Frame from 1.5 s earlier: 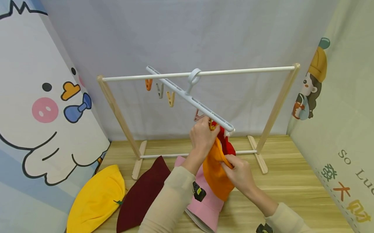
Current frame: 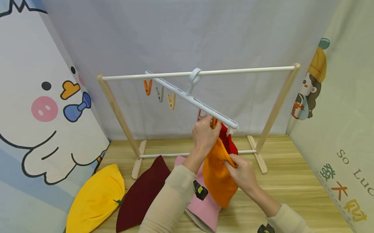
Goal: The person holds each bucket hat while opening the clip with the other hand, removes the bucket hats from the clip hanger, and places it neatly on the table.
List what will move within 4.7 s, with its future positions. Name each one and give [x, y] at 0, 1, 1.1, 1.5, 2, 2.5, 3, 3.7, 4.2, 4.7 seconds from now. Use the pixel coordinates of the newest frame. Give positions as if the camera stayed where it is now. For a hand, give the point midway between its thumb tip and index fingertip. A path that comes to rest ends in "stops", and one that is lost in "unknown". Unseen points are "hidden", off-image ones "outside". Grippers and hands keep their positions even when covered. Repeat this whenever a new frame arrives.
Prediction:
orange bucket hat: [219, 176] [226, 177] [227, 177] [234, 176] [240, 175] [249, 174] [256, 173] [254, 182] [249, 188] [249, 188]
pale blue clip hanger: [191, 99] [182, 100] [182, 100] [176, 100] stops
left hand: [212, 123] [210, 119] [210, 119] [208, 116] [208, 116] [208, 115] stops
right hand: [221, 160] [229, 159] [231, 160] [237, 158] [242, 158] [252, 155] [259, 153] [255, 161] [249, 165] [254, 167]

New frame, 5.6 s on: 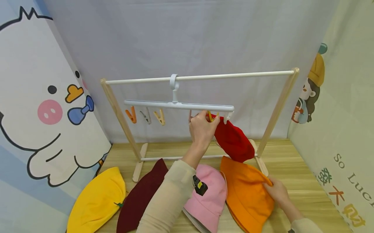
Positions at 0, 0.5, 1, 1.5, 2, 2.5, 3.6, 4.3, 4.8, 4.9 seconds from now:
orange bucket hat: [247, 193] [247, 194] [249, 194] [250, 196] [247, 204] stops
red bucket hat: [234, 142] [234, 142] [234, 142] [234, 142] [234, 142] [234, 142] [234, 142] [234, 142] [227, 151] [227, 151]
right hand: [257, 180] [259, 183] [261, 184] [263, 183] [257, 170] [250, 161] [239, 154] [229, 152] [225, 150] [225, 149]

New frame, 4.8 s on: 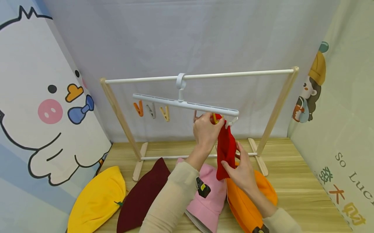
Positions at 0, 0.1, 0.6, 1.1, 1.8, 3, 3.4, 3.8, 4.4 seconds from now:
red bucket hat: [226, 150] [226, 150] [226, 151] [226, 155] [229, 160] [232, 165] stops
left hand: [214, 118] [215, 118] [215, 120] [214, 121] [214, 121] [213, 123] [212, 123] [211, 126] [218, 129]
right hand: [225, 149] [225, 149] [227, 150] [231, 151] [238, 152] [242, 154] stops

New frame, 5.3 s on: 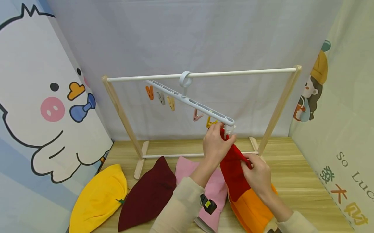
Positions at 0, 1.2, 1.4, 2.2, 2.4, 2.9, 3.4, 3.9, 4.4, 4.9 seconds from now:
red bucket hat: [234, 169] [232, 173] [232, 173] [232, 176] [232, 176] [232, 177] [233, 177] [236, 178] [240, 176] [246, 171]
right hand: [237, 156] [231, 161] [231, 161] [234, 160] [235, 160] [235, 160] [236, 162] [239, 162] [244, 162] [251, 159]

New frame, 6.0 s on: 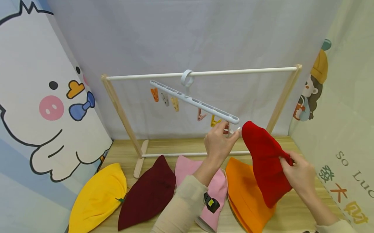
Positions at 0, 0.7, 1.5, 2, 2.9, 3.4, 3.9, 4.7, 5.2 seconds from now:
red bucket hat: [268, 162] [282, 165] [297, 170] [304, 172] [314, 175] [313, 174] [303, 172] [295, 172] [307, 181]
right hand: [273, 153] [289, 154] [301, 158] [309, 158] [315, 159] [312, 160] [301, 161] [286, 168] [279, 175]

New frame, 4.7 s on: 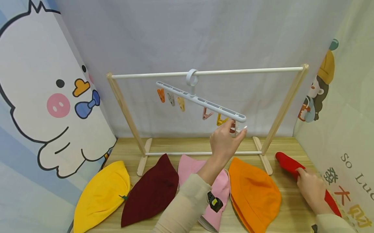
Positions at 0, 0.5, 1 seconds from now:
red bucket hat: [299, 173] [311, 183] [312, 184]
right hand: [290, 169] [283, 177] [278, 182]

